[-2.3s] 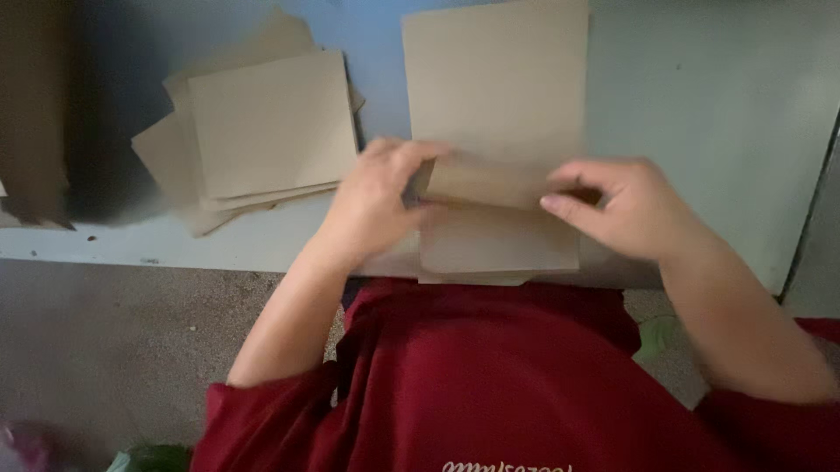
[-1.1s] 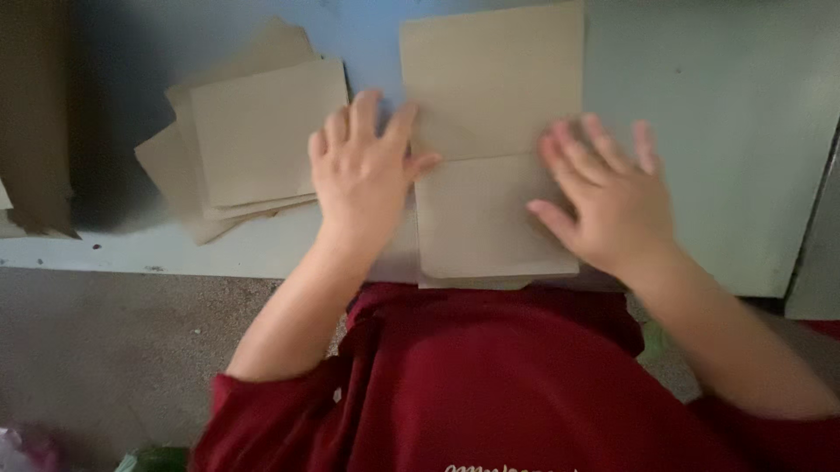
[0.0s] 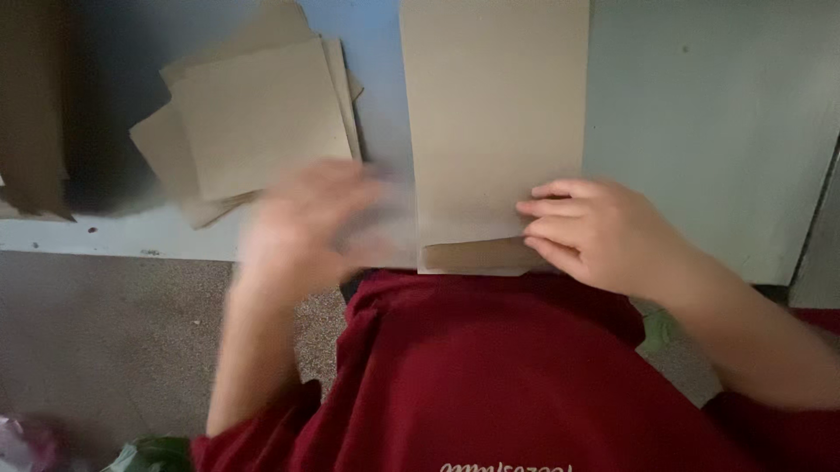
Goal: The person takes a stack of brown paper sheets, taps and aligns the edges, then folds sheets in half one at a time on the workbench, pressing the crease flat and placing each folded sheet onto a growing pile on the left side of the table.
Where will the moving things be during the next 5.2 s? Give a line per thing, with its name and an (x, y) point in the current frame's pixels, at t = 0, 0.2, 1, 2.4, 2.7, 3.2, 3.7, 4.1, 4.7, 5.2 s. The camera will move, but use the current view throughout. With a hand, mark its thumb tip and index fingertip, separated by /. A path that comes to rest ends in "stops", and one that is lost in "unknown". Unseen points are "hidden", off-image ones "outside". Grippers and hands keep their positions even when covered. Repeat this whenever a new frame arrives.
brown paper sheet: (496, 125) (496, 121) (499, 133) (501, 69) (507, 75) (496, 115) (496, 138) stops
left hand: (372, 233)/(368, 193) (435, 230)/(439, 209) (456, 263)/(453, 229) (427, 110)/(426, 73) (423, 124)/(400, 81) (417, 187)/(440, 161) (430, 259)/(466, 190) (450, 276)/(474, 187) (452, 285)/(464, 212) (456, 251)/(455, 223)
right hand: (529, 244)/(528, 229) (537, 231)/(534, 221) (530, 257)/(529, 240) (567, 92)/(598, 24) (577, 113)/(585, 81) (569, 164)/(575, 143) (540, 265)/(529, 228) (546, 258)/(531, 225) (554, 271)/(530, 221) (562, 260)/(540, 223)

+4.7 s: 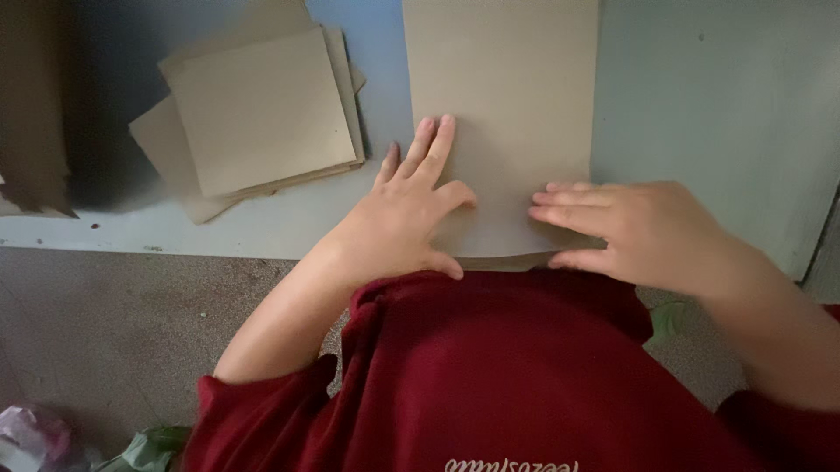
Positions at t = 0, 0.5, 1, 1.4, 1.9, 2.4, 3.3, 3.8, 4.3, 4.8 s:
stack of brown paper sheets: (503, 136) (503, 136) (503, 136) (503, 136) (503, 136) (503, 136) (503, 136) (503, 136) (503, 136) (484, 133)
brown paper sheet: (503, 127) (502, 124) (501, 117) (505, 70) (502, 54) (500, 50) (273, 105) stops
left hand: (456, 279)/(468, 205) (460, 245)/(458, 217) (445, 235)/(446, 205) (440, 101)/(393, 52) (443, 72)/(432, 43) (456, 115)/(431, 42) (291, 183)/(290, 164) (461, 255)/(460, 241) (467, 258)/(468, 240) (439, 168)/(428, 143)
right hand: (558, 265)/(534, 214) (567, 254)/(545, 216) (571, 204)/(559, 192) (572, 99)/(615, 29) (569, 70)/outside (508, 190)/(524, 115) (525, 248)/(518, 225) (530, 253)/(517, 224) (529, 259)/(517, 217) (595, 174)/(601, 115)

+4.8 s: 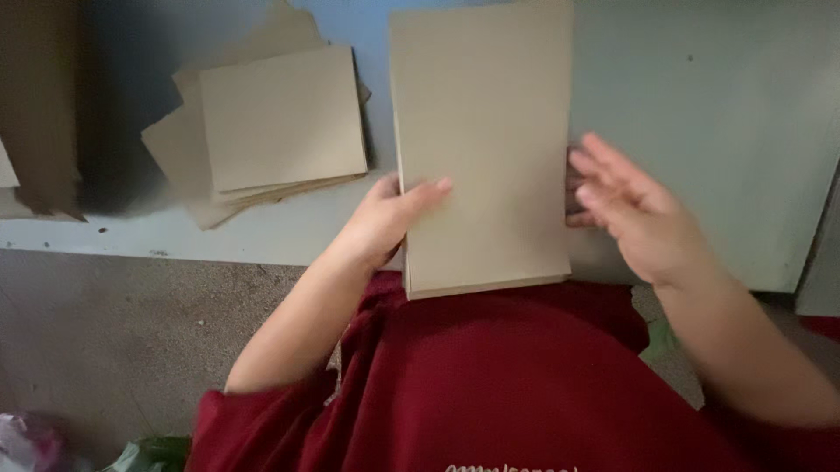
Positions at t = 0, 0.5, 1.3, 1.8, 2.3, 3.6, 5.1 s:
stack of brown paper sheets: (483, 148) (556, 107) (500, 139) (466, 244) stops
brown paper sheet: hidden hidden (499, 132) (503, 142) (501, 140) (499, 151) (489, 118)
left hand: (439, 181)/(429, 157) (474, 170)/(456, 104) (406, 250)/(437, 228) (441, 267)/(444, 252) (442, 269)/(447, 257) (414, 236)/(440, 215) (428, 200)/(415, 126)
right hand: (589, 189)/(594, 134) (616, 114)/(611, 88) (591, 214)/(557, 201) (543, 268)/(534, 237) (546, 256)/(537, 235) (576, 242)/(542, 156) (536, 232)/(550, 172)

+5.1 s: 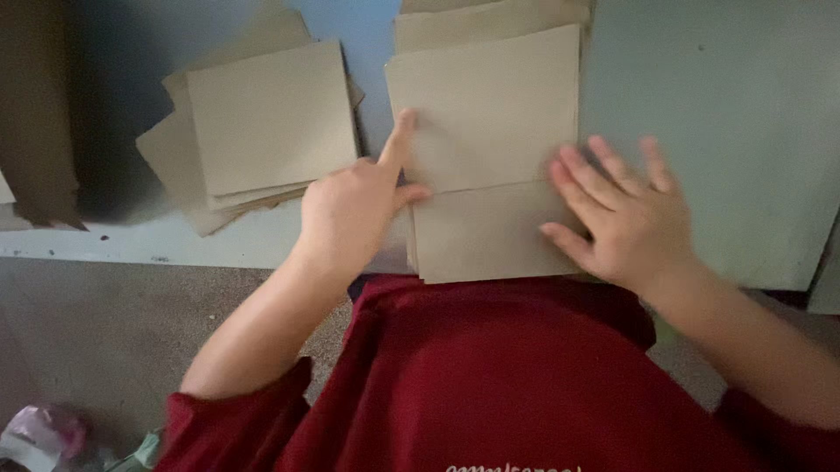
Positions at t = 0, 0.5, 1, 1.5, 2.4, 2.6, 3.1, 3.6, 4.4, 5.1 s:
brown paper sheet: (486, 110) (481, 109) (237, 130) (237, 130) (237, 130) (237, 130) (237, 130) (237, 130) (237, 130) hidden
brown paper sheet: hidden hidden (499, 142) (500, 142) (482, 141) (478, 128) (496, 141) (478, 148) (472, 142) (251, 131)
left hand: (426, 196)/(410, 120) (437, 183)/(456, 158) (325, 231)/(340, 203) (428, 277)/(442, 262) (402, 199)/(398, 173) (414, 168)/(380, 100) (431, 153)/(435, 114) (437, 177)/(423, 145) (430, 205)/(440, 183) (433, 276)/(429, 260)
right hand: (537, 225)/(550, 164) (525, 276)/(517, 251) (523, 269)/(517, 255) (530, 278)/(523, 259) (523, 229)/(525, 193) (545, 172)/(556, 166) (550, 176)/(563, 187) (524, 187)/(535, 166) (498, 275)/(500, 256) (499, 278)/(495, 250)

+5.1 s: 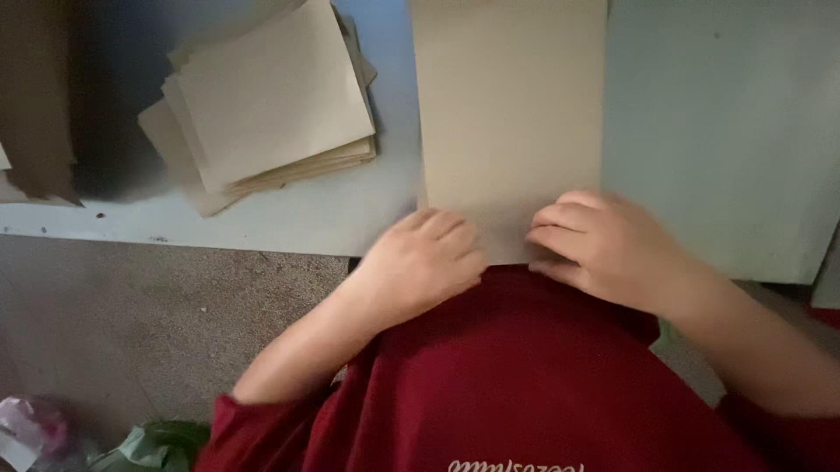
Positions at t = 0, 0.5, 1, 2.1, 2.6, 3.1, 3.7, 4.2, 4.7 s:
brown paper sheet: (512, 125) (512, 125) (512, 125) (520, 120) (526, 125) (523, 124) (521, 112) (517, 78) (511, 53)
left hand: (469, 268)/(465, 250) (474, 273)/(471, 261) (467, 263)/(473, 251) (490, 216)/(453, 202) (489, 262)/(485, 228) (486, 246)/(482, 214) (453, 243)/(474, 225) (438, 129)/(408, 106) (445, 99)/(435, 46)
right hand: (539, 272)/(536, 242) (549, 272)/(546, 245) (528, 262)/(526, 236) (561, 229)/(615, 231) (538, 263)/(540, 229) (544, 248)/(545, 233) (542, 250)/(545, 235) (602, 96)/(623, 45) (587, 63)/(611, 10)

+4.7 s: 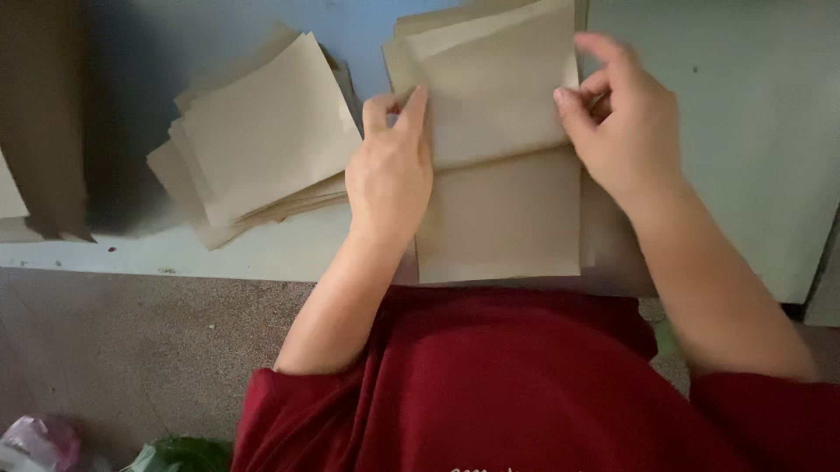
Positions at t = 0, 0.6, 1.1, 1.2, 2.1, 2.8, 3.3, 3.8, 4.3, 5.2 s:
brown paper sheet: (488, 89) (484, 86) (419, 98) (300, 95) (268, 135) stops
brown paper sheet: hidden hidden (495, 184) (495, 184) (495, 184) (476, 167) (480, 168) (479, 168) (475, 160) (485, 84)
left hand: (429, 131)/(418, 84) (433, 153)/(422, 105) (370, 155)/(379, 127) (285, 151)/(291, 137) (455, 289)/(454, 262) (450, 287)/(460, 273) (456, 287)/(455, 263) (454, 281)/(453, 265) (432, 245)/(442, 214) (416, 108)/(398, 30)
right hand: (560, 95)/(578, 48) (559, 195)/(587, 127) (521, 275)/(519, 250) (520, 278)/(518, 252) (526, 279)/(523, 261) (530, 261)/(531, 253) (531, 262)/(531, 255) (530, 261)/(531, 255) (520, 255)/(515, 238) (553, 101)/(570, 51)

